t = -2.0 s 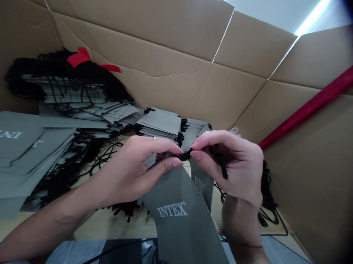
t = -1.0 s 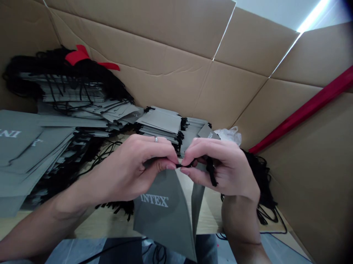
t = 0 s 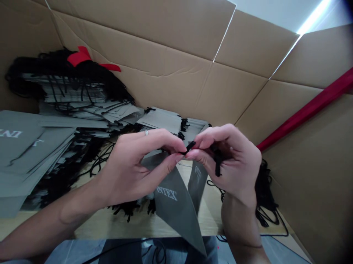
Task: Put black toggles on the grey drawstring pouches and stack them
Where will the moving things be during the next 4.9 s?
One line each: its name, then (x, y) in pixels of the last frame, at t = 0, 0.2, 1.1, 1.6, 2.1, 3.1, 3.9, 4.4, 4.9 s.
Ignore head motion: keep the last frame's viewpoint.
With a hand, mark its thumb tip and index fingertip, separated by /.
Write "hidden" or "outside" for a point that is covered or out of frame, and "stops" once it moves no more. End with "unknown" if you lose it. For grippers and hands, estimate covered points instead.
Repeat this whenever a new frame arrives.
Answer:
grey INTEX drawstring pouch: (174, 199) (176, 206) (172, 207) (175, 219) (180, 199) (145, 226) (161, 216) (156, 215) (138, 222)
grey INTEX drawstring pouch: (197, 183) (199, 183) (194, 192) (193, 191) (204, 198) (212, 215) (196, 206) (203, 207) (191, 193)
left hand: (181, 159)/(185, 155) (177, 155)/(183, 153) (174, 162)/(178, 166) (171, 161)/(177, 160) (174, 160)/(179, 159) (169, 176)/(173, 190) (179, 165)/(181, 170) (176, 161)/(166, 178) (179, 156)/(173, 168)
right hand: (183, 156)/(200, 152) (190, 154)/(188, 156) (186, 159)/(182, 162) (186, 161)/(188, 159) (181, 162)/(182, 142) (183, 196)/(193, 177) (176, 177)/(181, 172) (183, 174)/(189, 159) (183, 157)/(185, 147)

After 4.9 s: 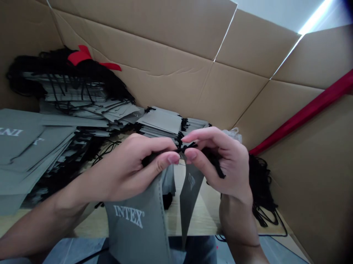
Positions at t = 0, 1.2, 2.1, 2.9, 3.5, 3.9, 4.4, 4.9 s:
grey INTEX drawstring pouch: (137, 220) (160, 194) (162, 197) (163, 196) (168, 185) (170, 174) (171, 181) (167, 187)
grey INTEX drawstring pouch: (190, 192) (197, 205) (197, 197) (209, 212) (200, 195) (208, 190) (197, 203) (196, 203)
left hand: (178, 155)/(172, 167) (174, 145)/(178, 141) (177, 148)/(182, 146) (182, 153)/(184, 148) (168, 150)/(180, 158) (162, 142)/(175, 148) (180, 151)/(184, 141) (174, 148)/(176, 147)
right hand: (183, 156)/(185, 146) (196, 146)/(194, 143) (189, 146)/(197, 142) (179, 158)/(186, 144) (178, 158)/(185, 153) (185, 157)/(189, 140) (188, 147)/(182, 143) (181, 144)/(175, 145)

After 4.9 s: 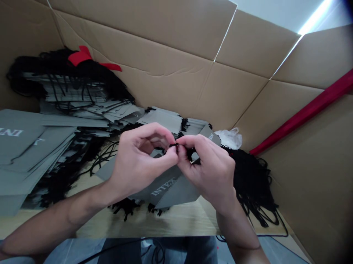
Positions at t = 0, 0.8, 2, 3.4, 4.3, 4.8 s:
grey INTEX drawstring pouch: (168, 187) (161, 185) (164, 192) (191, 151) (151, 140) (143, 163)
grey INTEX drawstring pouch: (198, 203) (196, 202) (208, 198) (226, 195) (174, 183) (226, 236)
left hand: (175, 148)/(177, 147) (182, 145)/(181, 143) (187, 155)/(187, 165) (125, 144)/(116, 154) (125, 184)/(117, 167) (114, 172)/(112, 161)
right hand: (182, 145)/(176, 146) (185, 146)/(182, 145) (192, 142)/(194, 141) (213, 127)/(213, 133) (168, 150)/(171, 153) (171, 182)/(177, 184)

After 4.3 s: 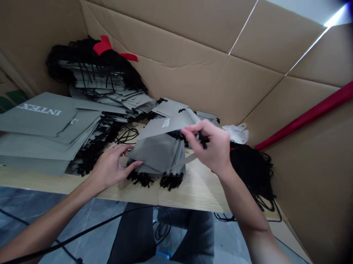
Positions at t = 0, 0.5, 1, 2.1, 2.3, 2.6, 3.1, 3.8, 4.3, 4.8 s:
grey INTEX drawstring pouch: (165, 126) (156, 147) (157, 148) (155, 152) (157, 152) (156, 154) stops
grey INTEX drawstring pouch: (186, 161) (225, 207) (204, 192) (195, 192) (192, 191) (192, 194) (199, 194) (202, 199) (206, 201) (212, 202)
left hand: (141, 162)/(134, 149) (132, 151)/(130, 143) (147, 140)/(148, 134) (149, 173)/(149, 142) (150, 173)/(149, 142) (147, 163)/(148, 142) (141, 143)/(140, 133) (148, 140)/(144, 134) (145, 142)/(143, 139) (145, 155)/(139, 135)
right hand: (183, 133)/(184, 137) (181, 164)/(185, 166) (175, 157)/(177, 154) (172, 156)/(175, 156) (170, 155)/(173, 155) (171, 155)/(173, 154) (179, 150)/(180, 149) (177, 161)/(178, 157) unknown

